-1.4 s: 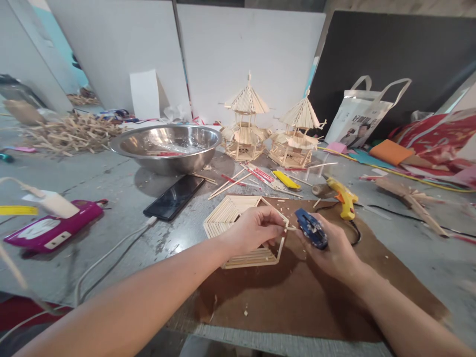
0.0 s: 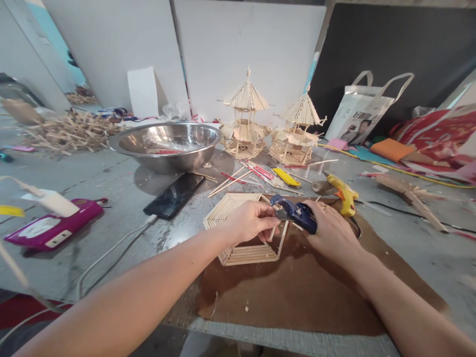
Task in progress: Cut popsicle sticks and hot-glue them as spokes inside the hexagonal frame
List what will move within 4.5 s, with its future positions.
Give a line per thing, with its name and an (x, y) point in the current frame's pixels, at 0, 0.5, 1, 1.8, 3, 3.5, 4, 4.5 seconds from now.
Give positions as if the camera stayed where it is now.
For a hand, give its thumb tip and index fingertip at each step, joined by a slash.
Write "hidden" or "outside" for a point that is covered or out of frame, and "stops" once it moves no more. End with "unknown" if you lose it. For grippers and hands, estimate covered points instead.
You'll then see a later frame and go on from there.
blue-handled cutting pliers: (295, 213) (294, 216) (293, 216) (293, 215) (313, 224) stops
yellow hot glue gun: (344, 190) (344, 190) (344, 190) (344, 190) (344, 188) (360, 181) (359, 171) (350, 181)
short wooden stick: (273, 229) (273, 233) (273, 234) (272, 234) (272, 217) (272, 217) (270, 211) (269, 208)
left hand: (283, 222)/(278, 231) (283, 225)/(280, 232) (286, 226)/(278, 230) (284, 224)/(278, 226) (280, 215)/(276, 220) (280, 215)/(276, 221) (275, 207)/(273, 216) (274, 205)/(271, 214)
right hand: (308, 229)/(300, 208) (312, 233)/(300, 211) (315, 232)/(302, 213) (307, 229)/(304, 220) (340, 195)/(349, 197) (364, 196)/(360, 198) (355, 192)/(361, 185) unknown

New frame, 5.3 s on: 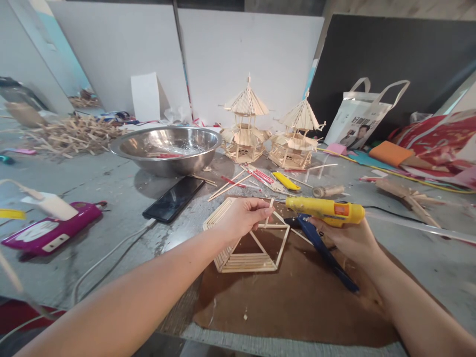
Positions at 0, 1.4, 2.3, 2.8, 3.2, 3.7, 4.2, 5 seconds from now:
yellow hot glue gun: (328, 210) (328, 211) (317, 221) (317, 222) (305, 230) (277, 247) (272, 251) (283, 239)
short wooden stick: (269, 212) (266, 208) (261, 203) (260, 203) (257, 198) (262, 215) (260, 215) (260, 228)
left hand: (275, 210)/(273, 219) (270, 203)/(269, 209) (264, 197)/(261, 205) (263, 197)/(261, 203) (262, 195)/(260, 200) (268, 215)/(267, 218) (267, 215)/(265, 220) (264, 232)/(262, 229)
right hand: (312, 221)/(314, 211) (312, 222)/(314, 212) (308, 231)/(310, 229) (311, 232)/(312, 232) (302, 244)/(299, 237) (281, 263)/(278, 259) (277, 264)/(275, 260) (287, 249)/(298, 263)

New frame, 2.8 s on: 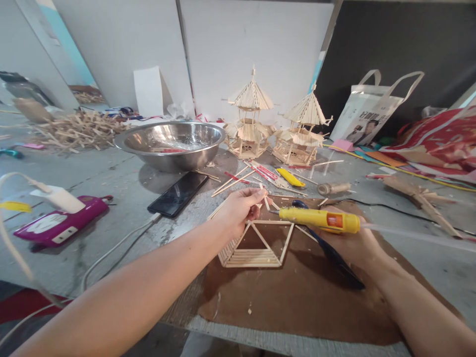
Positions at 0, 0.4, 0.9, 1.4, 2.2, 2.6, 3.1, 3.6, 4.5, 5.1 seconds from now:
yellow hot glue gun: (323, 218) (312, 226) (285, 242) (280, 246) (292, 234) (292, 234) (296, 234) (317, 222) (322, 218) (321, 218)
short wooden stick: (265, 198) (262, 194) (266, 211) (264, 211) (264, 224) (264, 225) (262, 228) (255, 244) (254, 249) (253, 250)
left hand: (268, 192)/(265, 199) (266, 191)/(264, 195) (272, 210)/(272, 214) (271, 211)/(270, 216) (268, 228)/(266, 225) (268, 228)/(266, 227) (267, 232)/(266, 230) (258, 247)/(263, 246) (256, 250)/(262, 251) (256, 251)/(260, 252)
right hand: (316, 228)/(317, 228) (306, 240)/(304, 233) (285, 258)/(282, 255) (281, 260)/(279, 256) (291, 245)/(303, 260) (291, 244)/(303, 258) (295, 245)/(309, 259) (317, 233)/(325, 250) (321, 229)/(328, 243) (319, 228)/(327, 242)

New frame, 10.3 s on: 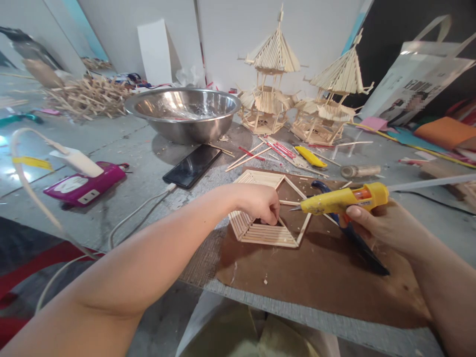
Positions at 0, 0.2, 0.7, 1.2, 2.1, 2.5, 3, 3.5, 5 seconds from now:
yellow hot glue gun: (345, 199) (345, 199) (345, 199) (345, 200) (298, 219) (298, 219) (299, 217) (299, 218) (301, 226)
short wooden stick: (267, 225) (267, 225) (267, 225) (267, 225) (257, 227) stops
left hand: (273, 224)/(273, 226) (272, 224)/(273, 227) (273, 224)/(272, 228) (273, 222)/(271, 226) (280, 190)/(275, 195) (280, 192)/(273, 198) (280, 193)/(273, 199) (280, 193)/(274, 199) (275, 217)/(276, 223)
right hand: (342, 209)/(346, 224) (342, 210)/(345, 223) (342, 210)/(346, 224) (342, 210)/(347, 225) (296, 231)/(292, 229) (296, 232)/(291, 229) (296, 231)/(293, 229) (296, 232)/(294, 231) (299, 240)/(305, 239)

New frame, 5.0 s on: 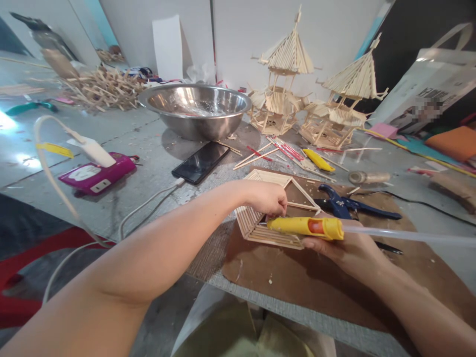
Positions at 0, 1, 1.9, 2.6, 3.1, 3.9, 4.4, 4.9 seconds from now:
yellow hot glue gun: (308, 227) hidden (343, 216) (342, 215) (341, 215) (341, 215) (415, 170) (404, 181)
left hand: (282, 217)/(282, 223) (283, 217)/(280, 223) (283, 218)/(277, 223) (283, 219)/(277, 224) (283, 219)/(277, 225) (283, 219)/(276, 224) (287, 209)/(281, 215) (287, 177)/(281, 183)

